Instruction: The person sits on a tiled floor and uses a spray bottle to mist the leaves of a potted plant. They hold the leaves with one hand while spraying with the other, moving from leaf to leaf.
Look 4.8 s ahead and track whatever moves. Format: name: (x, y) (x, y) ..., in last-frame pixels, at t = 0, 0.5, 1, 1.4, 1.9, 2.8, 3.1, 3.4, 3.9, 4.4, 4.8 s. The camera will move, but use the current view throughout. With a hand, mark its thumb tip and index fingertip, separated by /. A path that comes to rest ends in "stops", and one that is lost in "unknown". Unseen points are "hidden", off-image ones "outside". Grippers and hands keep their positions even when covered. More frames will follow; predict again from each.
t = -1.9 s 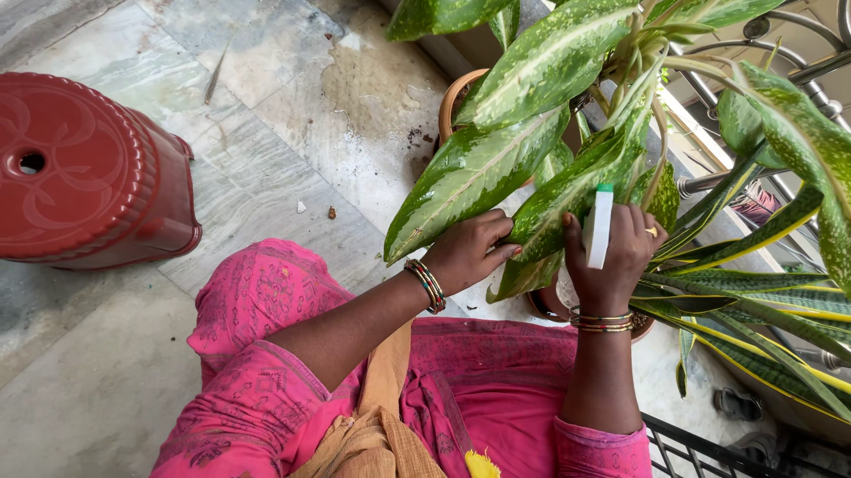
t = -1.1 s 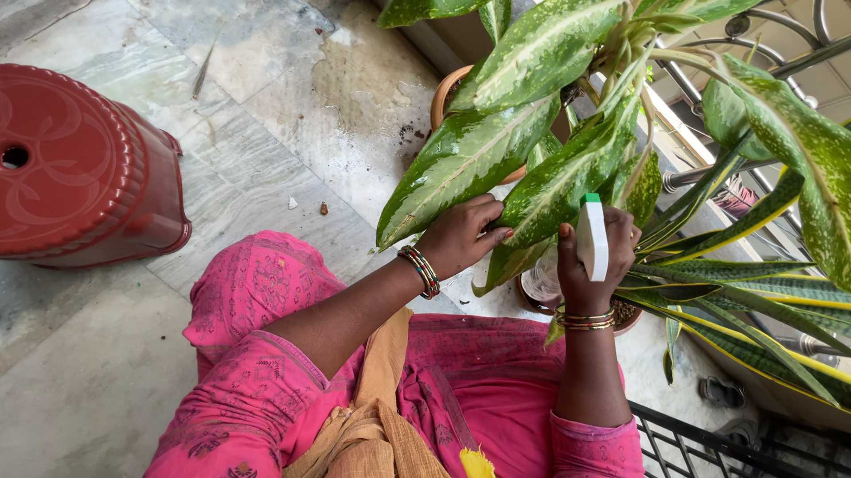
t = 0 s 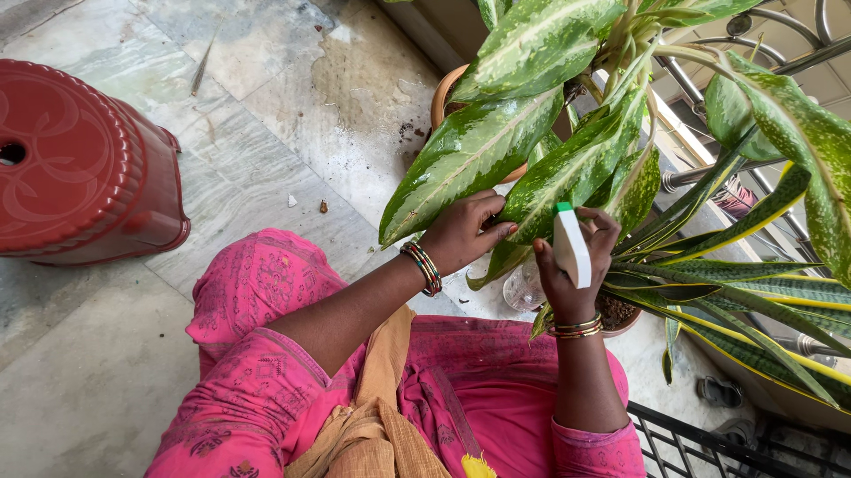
clear spray bottle with white and green nozzle: (568, 252) (553, 252) (550, 251) (549, 253) (544, 254) (536, 254) (555, 261) (543, 258) (531, 260) stops
left hand: (513, 228)/(493, 218) (515, 224)/(513, 224) (518, 224)/(516, 224) (513, 222)/(512, 216) (513, 221)/(508, 220) (511, 222)/(510, 219) (511, 221)/(499, 220) (512, 221)/(505, 223) (512, 220)/(512, 221) stops
right hand: (535, 236)/(586, 213) (526, 238)/(567, 212) (534, 234)/(552, 218) (530, 235)/(552, 221) (519, 237)/(552, 224) (508, 240)/(559, 217) (528, 246)/(579, 228) (515, 242)/(555, 228) (504, 246)/(544, 230) stops

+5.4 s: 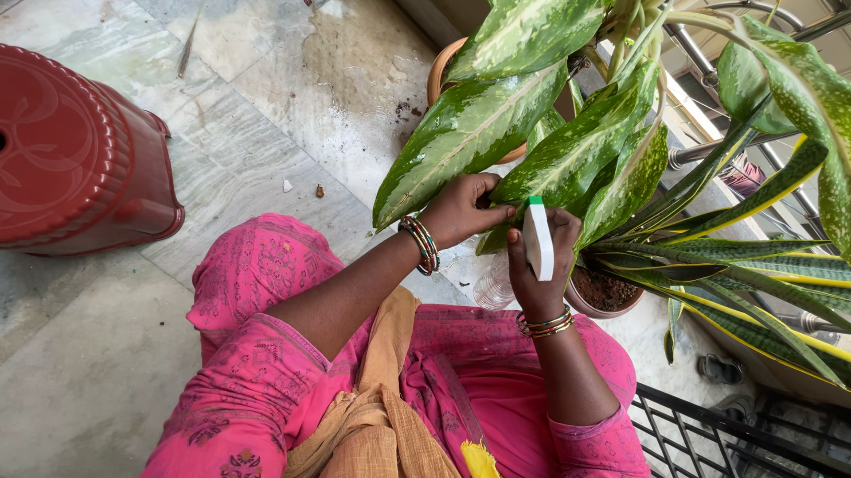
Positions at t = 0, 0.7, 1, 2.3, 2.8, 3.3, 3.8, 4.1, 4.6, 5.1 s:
clear spray bottle with white and green nozzle: (535, 244) (528, 246) (521, 244) (540, 248) (552, 247) (550, 237) (540, 229) (557, 229) (554, 224) (548, 220)
right hand: (510, 230)/(549, 212) (503, 232)/(542, 214) (495, 231)/(536, 215) (515, 232)/(556, 219) (526, 229)/(569, 214) (522, 217)/(563, 203) (514, 211)/(555, 198) (531, 210)/(569, 197) (529, 207)/(569, 190) (521, 204)/(561, 186)

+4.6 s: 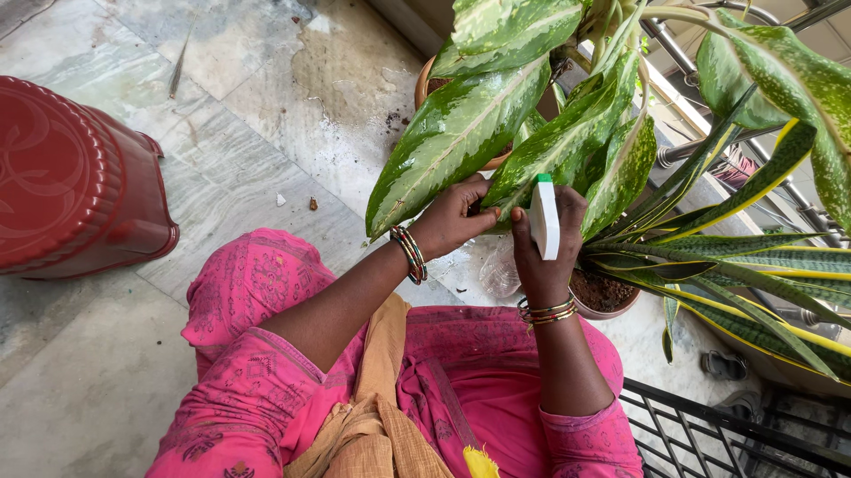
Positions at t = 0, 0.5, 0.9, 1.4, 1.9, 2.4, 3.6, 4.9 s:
clear spray bottle with white and green nozzle: (541, 224) (535, 221) (604, 239) (581, 222) (587, 219) (557, 216) (569, 245) (548, 291)
left hand: (499, 216)/(503, 205) (493, 217)/(505, 203) (487, 213)/(494, 202) (484, 218)/(490, 206) (485, 222)/(487, 210) (487, 221)/(486, 208) (485, 214)/(495, 176) (542, 266)/(532, 229)
right hand: (515, 208)/(554, 190) (507, 206)/(546, 186) (572, 212)/(611, 206) (549, 204)/(603, 194) (560, 199)/(606, 191) (532, 206)/(576, 187) (543, 226)/(591, 209) (593, 240)/(581, 230)

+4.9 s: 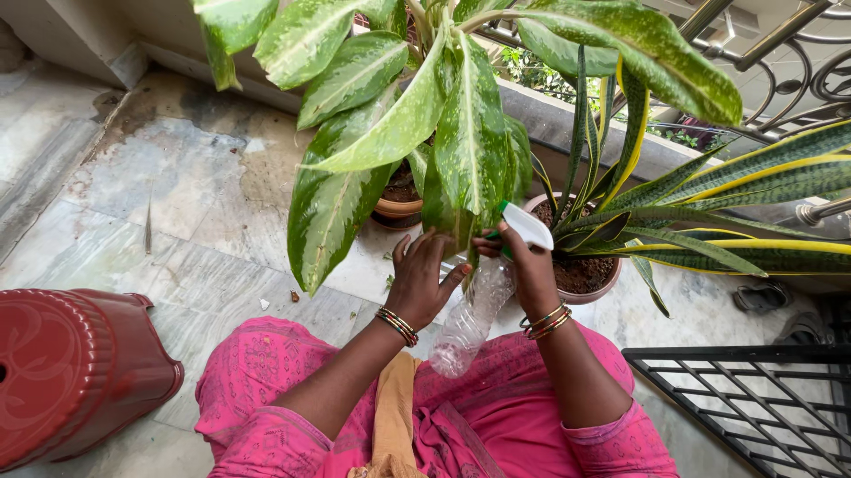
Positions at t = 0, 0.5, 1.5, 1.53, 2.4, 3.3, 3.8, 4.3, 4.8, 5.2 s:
clear spray bottle with white and green nozzle: (488, 285) (479, 283) (504, 206) (504, 206) (510, 219) (489, 276) (484, 280) (482, 291) (467, 306) (455, 311)
left hand: (468, 266)/(450, 238) (456, 262)/(455, 241) (442, 276)/(438, 255) (441, 276)/(437, 255) (429, 275)/(429, 266) (440, 303)/(438, 313) (437, 307)/(444, 294) (424, 304)/(434, 292) (414, 305)/(429, 295) (410, 305)/(423, 297)
right hand: (504, 227)/(496, 222) (460, 244)/(471, 225) (478, 195)/(502, 177) (478, 195)/(502, 178) (486, 214)/(512, 196) (464, 262)/(485, 254) (459, 270)/(484, 256) (459, 281)/(478, 269) (444, 297)/(459, 287) (433, 307)/(448, 288)

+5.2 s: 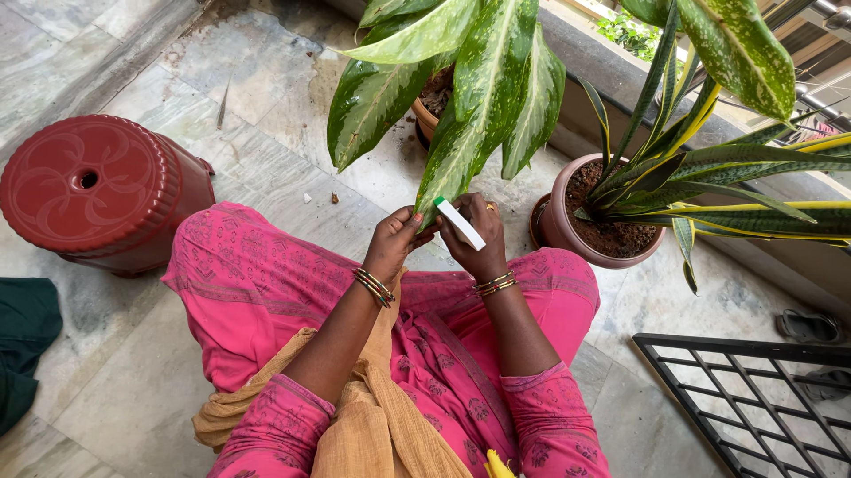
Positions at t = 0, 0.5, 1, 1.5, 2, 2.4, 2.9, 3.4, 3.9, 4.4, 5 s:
clear spray bottle with white and green nozzle: (459, 227) (458, 227) (456, 228) (457, 231) (479, 219) (481, 213) (525, 148) (533, 123) (533, 110) (536, 130) (514, 163)
left hand: (419, 215)/(434, 212) (426, 220)/(435, 213) (423, 219)/(432, 212) (422, 221)/(432, 214) (424, 223)/(434, 215) (427, 223)/(437, 213) (426, 222)/(442, 214) (431, 232)/(444, 229) (440, 237)/(453, 231) (443, 238)/(455, 232) (447, 234)/(459, 230)
right hand: (439, 219)/(457, 202) (436, 220)/(456, 204) (436, 222)/(453, 210) (438, 224)/(458, 209) (459, 203)/(479, 199) (465, 194)/(485, 190) (499, 133)/(521, 120) (516, 110)/(535, 99) (519, 100)/(540, 87) (516, 118)/(538, 113) (492, 154)/(514, 142)

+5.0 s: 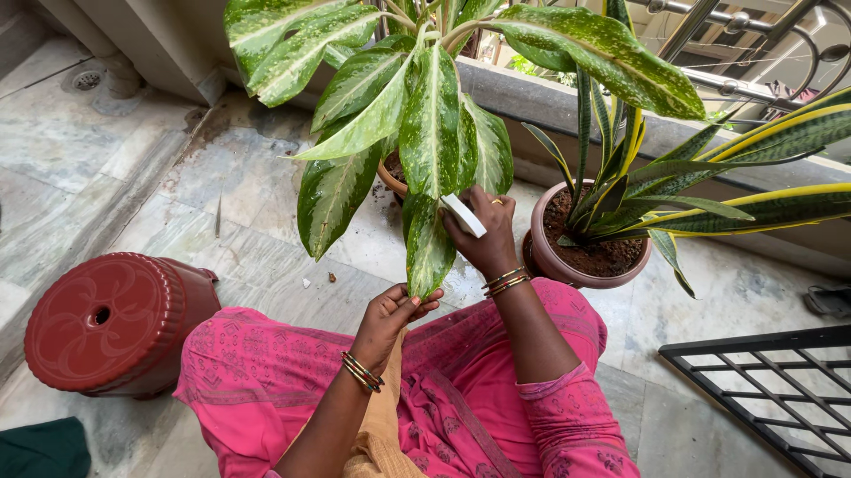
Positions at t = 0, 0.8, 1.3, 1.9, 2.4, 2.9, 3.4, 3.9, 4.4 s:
clear spray bottle with white and green nozzle: (463, 218) (484, 259) (484, 263) (491, 264) (499, 260) (490, 179) (459, 172) (462, 176) (460, 203)
left hand: (417, 296)/(430, 289) (386, 265)/(390, 260) (492, 199)/(493, 175) (466, 197)/(461, 189) (429, 207)/(428, 202) (423, 218)/(422, 209) (420, 227)/(419, 220) (421, 231)/(417, 211) (420, 241)/(393, 198)
right hand: (441, 214)/(458, 200) (511, 186)/(502, 187) (505, 197)/(496, 190) (484, 208)/(489, 197) (514, 208)/(499, 193) (464, 175)/(484, 166) (450, 168)/(457, 166) (455, 173)/(457, 160) (442, 202)/(456, 189)

